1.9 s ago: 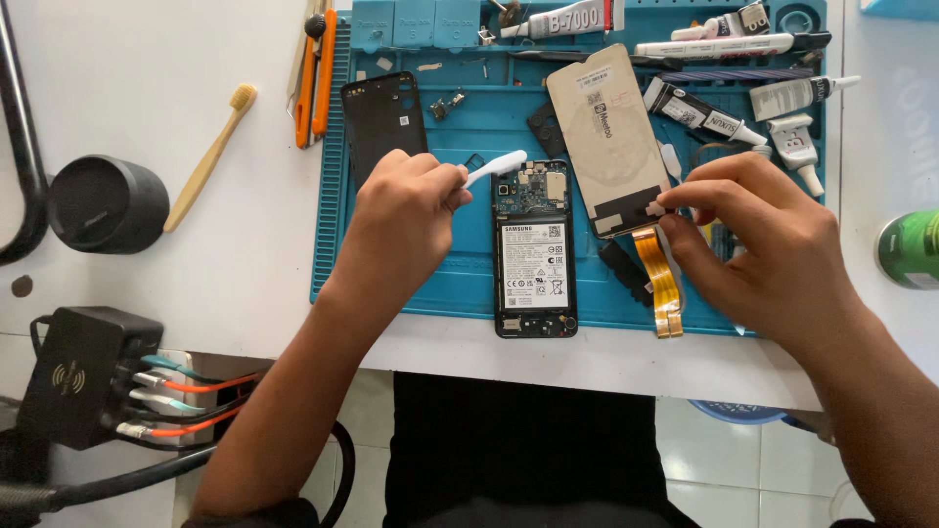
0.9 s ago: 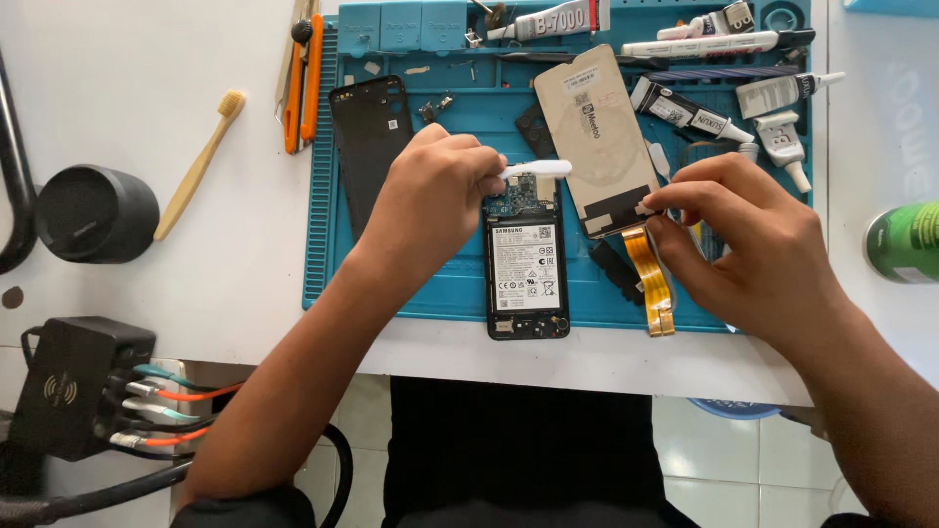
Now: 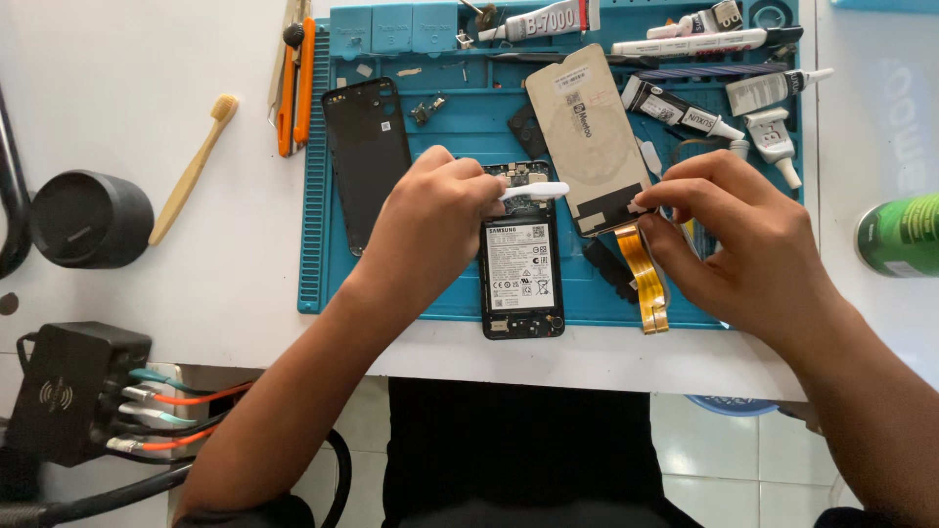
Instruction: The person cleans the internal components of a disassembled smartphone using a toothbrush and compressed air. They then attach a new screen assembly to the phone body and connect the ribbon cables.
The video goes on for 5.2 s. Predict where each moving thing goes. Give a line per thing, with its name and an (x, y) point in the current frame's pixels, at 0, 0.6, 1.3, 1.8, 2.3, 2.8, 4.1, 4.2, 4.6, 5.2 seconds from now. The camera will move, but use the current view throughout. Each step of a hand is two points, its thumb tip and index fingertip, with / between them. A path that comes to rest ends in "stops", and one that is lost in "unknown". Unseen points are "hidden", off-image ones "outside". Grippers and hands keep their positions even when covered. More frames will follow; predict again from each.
white toothbrush: (508, 192) (516, 253) (510, 309) (298, 126) (308, 132) (312, 151) stops
screen assembly with orange ribbon cable: (588, 139) (588, 139) (588, 139) (588, 139) (588, 139) (588, 139) (591, 146) (589, 144) (676, 52) (637, 87)
left hand: (500, 220)/(497, 213) (502, 276)/(501, 251) (491, 317)/(505, 314) (308, 149)/(305, 161) (331, 157)/(300, 152) (423, 165)/(466, 158) (504, 122)/(504, 127) (484, 102)/(491, 125) (434, 65)/(464, 106) (546, 132)/(574, 107)
right hand: (647, 233)/(647, 211) (647, 232)/(647, 210) (647, 230)/(647, 214) (642, 227)/(645, 204) (679, 180)/(673, 171) (717, 142)/(698, 149) (624, 169)/(624, 154) (622, 177)/(621, 149) (669, 146)/(686, 87) (644, 126)/(657, 90)

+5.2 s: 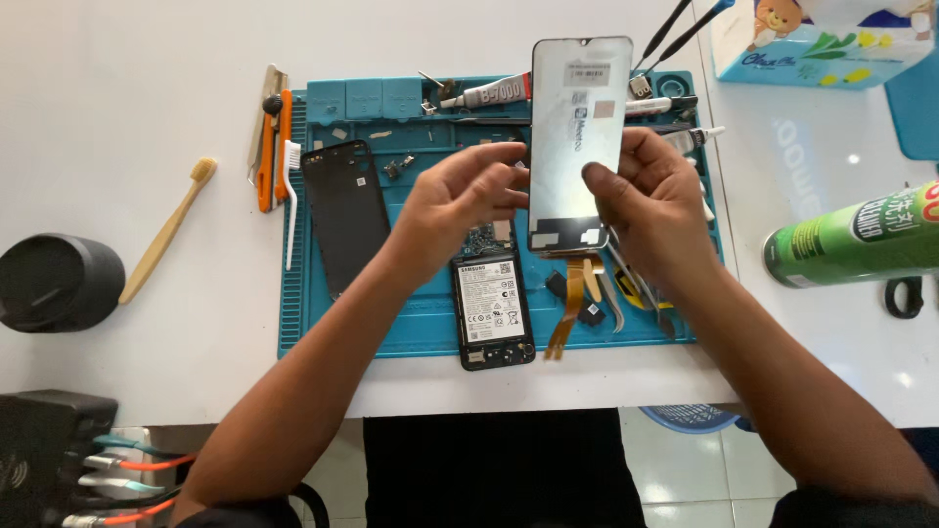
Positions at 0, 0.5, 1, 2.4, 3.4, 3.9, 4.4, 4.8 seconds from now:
screen assembly with orange ribbon cable: (577, 145) (545, 152) (537, 155) (537, 168) (539, 176) (531, 164) (525, 157) (521, 155)
left hand: (507, 182)/(527, 162) (524, 203)/(529, 169) (518, 205)/(523, 187) (507, 210)/(518, 198) (510, 214)/(521, 200) (500, 203)/(511, 185) (496, 197)/(508, 180) (493, 196)/(504, 177)
right hand: (585, 175)/(592, 147) (543, 214)/(553, 180) (554, 214)/(587, 106) (551, 150)/(566, 72) (606, 54)/(587, 48) (611, 57)/(587, 65) (591, 76)/(580, 78) (576, 106)/(575, 97)

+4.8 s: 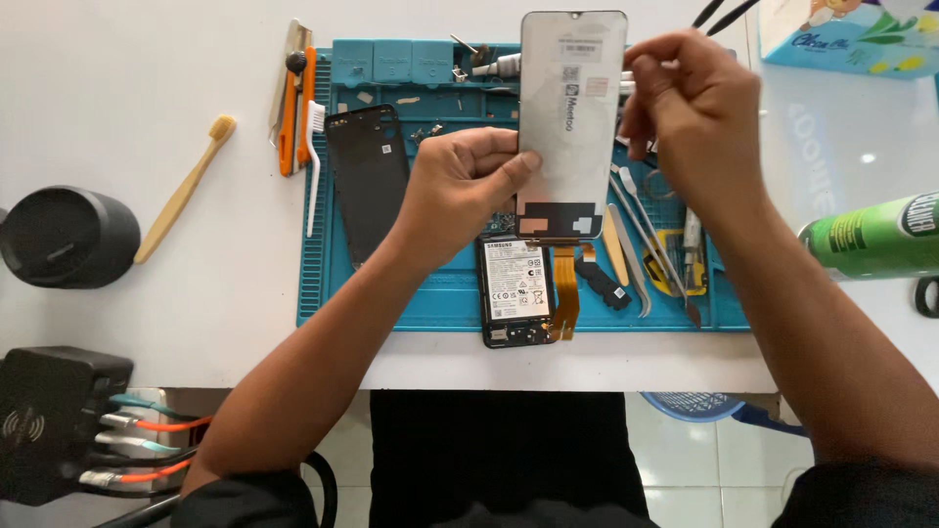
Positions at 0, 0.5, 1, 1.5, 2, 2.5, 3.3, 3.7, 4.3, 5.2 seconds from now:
screen assembly with orange ribbon cable: (568, 128) (530, 86) (529, 91) (525, 91) (530, 99) (525, 96) (544, 108) (555, 124) (536, 104) (520, 89)
bamboo toothbrush: (609, 227) (609, 227) (600, 196) (611, 192) (656, 97) (677, 75) (595, 107) (630, 57) (554, 177) (584, 187)
left hand: (535, 169)/(546, 151) (500, 133)/(510, 110) (499, 130)/(508, 118) (496, 128)/(505, 109) (493, 129)/(500, 87) (470, 122)/(504, 79) (491, 131)/(538, 99) (503, 137)/(544, 106) (477, 119)/(545, 99) (463, 112)/(523, 77)
right hand: (630, 77)/(628, 68) (701, 155)/(676, 144) (591, 217)/(612, 221) (606, 197)/(617, 206) (674, 133)/(650, 86) (709, 110)/(662, 114) (639, 146)/(627, 143) (645, 114)/(636, 99) (606, 189)/(591, 186) (625, 201)/(609, 199)

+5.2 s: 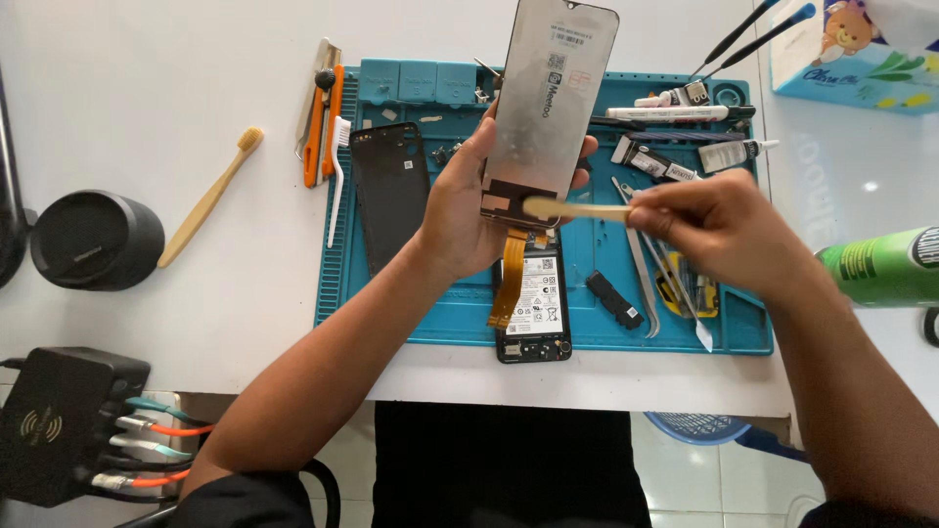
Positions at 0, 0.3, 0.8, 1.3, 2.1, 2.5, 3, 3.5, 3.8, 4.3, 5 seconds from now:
screen assembly with orange ribbon cable: (546, 113) (551, 118) (571, 136) (582, 143) (565, 125) (549, 99) (554, 104) (501, 85) (477, 73) (441, 72) (435, 59)
bamboo toothbrush: (628, 213) (652, 197) (654, 169) (650, 144) (595, 212) (604, 230) (589, 230) (715, 176) (686, 199) (649, 233) (649, 233)
left hand: (491, 133)/(548, 102) (495, 137)/(543, 108) (518, 150)/(564, 127) (530, 157)/(571, 135) (503, 137)/(565, 116) (491, 132)/(547, 98) (490, 131)/(560, 106) (445, 105)/(522, 73) (420, 98)/(493, 56) (382, 96)/(452, 43) (375, 87)/(457, 41)
right hand: (643, 222)/(626, 220) (666, 210)/(652, 198) (676, 170)/(663, 166) (669, 157)/(656, 153) (600, 228)/(594, 241) (609, 245)/(598, 259) (601, 247)/(584, 250) (739, 214)/(719, 207) (700, 238)/(701, 235) (671, 185)/(676, 221) (681, 169)/(695, 189)

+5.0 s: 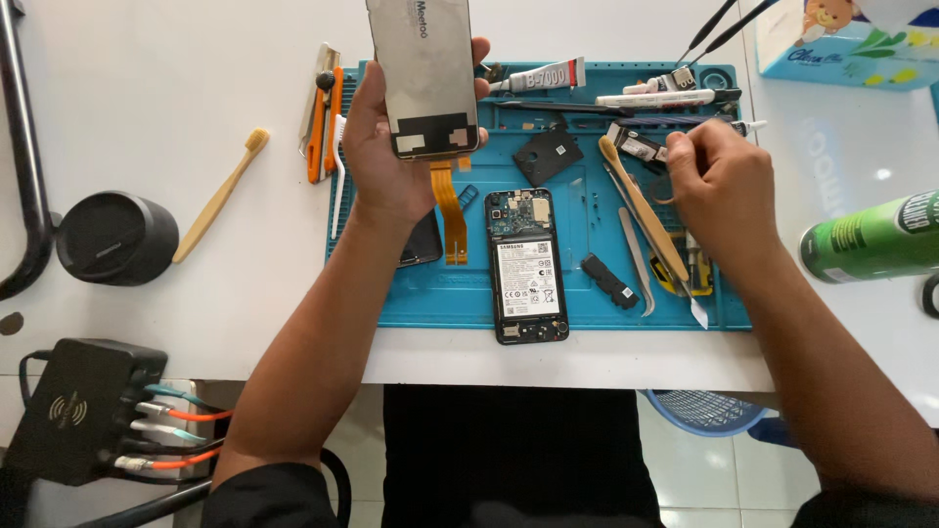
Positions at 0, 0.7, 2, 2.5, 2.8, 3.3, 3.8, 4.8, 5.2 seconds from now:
screen assembly with orange ribbon cable: (425, 51) (440, 58) (436, 61) (447, 62) (453, 65) (449, 59) (433, 54) (420, 41) (417, 45)
opened phone body with battery: (527, 265) (527, 265) (516, 263) (518, 262) (523, 264) (532, 263) (556, 247) (639, 130) (671, 118)
left hand: (369, 79)/(446, 35) (384, 86)/(460, 43) (374, 86)/(452, 37) (390, 90)/(464, 47) (402, 90)/(446, 37) (399, 90)/(435, 32) (381, 86)/(422, 24) (375, 86)/(391, 12) (392, 94)/(380, 16)
right hand: (670, 150)/(684, 169) (679, 142)/(686, 163) (478, 278)/(531, 201) (483, 278)/(539, 205) (483, 283)/(545, 202) (488, 290)/(549, 204) (517, 270)/(582, 176) (642, 147)/(683, 42) (679, 142)/(717, 42)

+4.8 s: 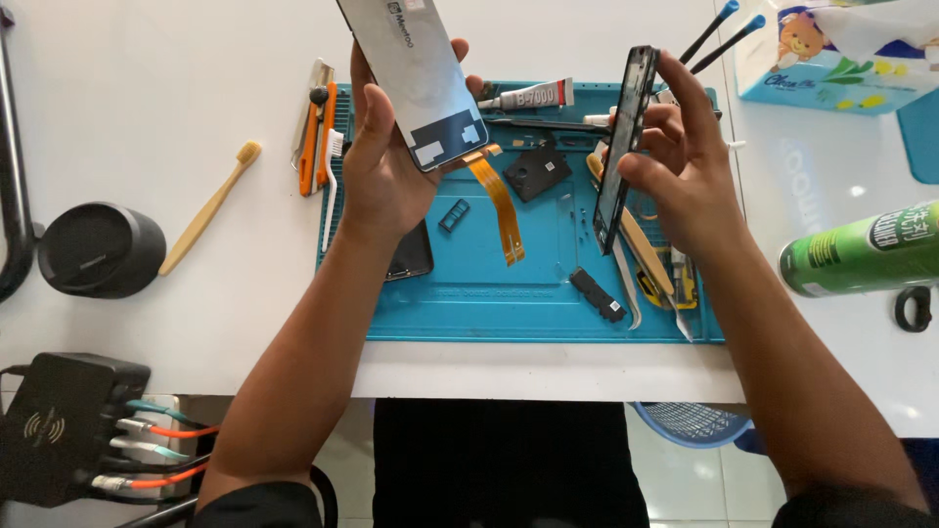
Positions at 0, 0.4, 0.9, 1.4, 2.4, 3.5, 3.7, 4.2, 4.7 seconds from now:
screen assembly with orange ribbon cable: (412, 62) (410, 65) (370, 66) (365, 73) (352, 79) (363, 84) (364, 84) (371, 80) (380, 81)
opened phone body with battery: (625, 150) (656, 139) (678, 130) (695, 128) (710, 137) (709, 139) stops
left hand: (368, 104)/(384, 32) (385, 112)/(373, 36) (396, 135)/(318, 63) (405, 147)/(317, 77) (401, 156)/(297, 91) (414, 159)/(309, 93) (412, 159)/(309, 91) (415, 158)/(316, 84) (433, 157)/(323, 83)
right hand: (628, 166)/(666, 67) (663, 162)/(698, 68) (688, 162)/(717, 78) (697, 162)/(757, 80) (700, 184)/(787, 96) (696, 184)/(795, 94) (693, 188)/(795, 92) (689, 184)/(796, 87) (700, 180)/(809, 81)

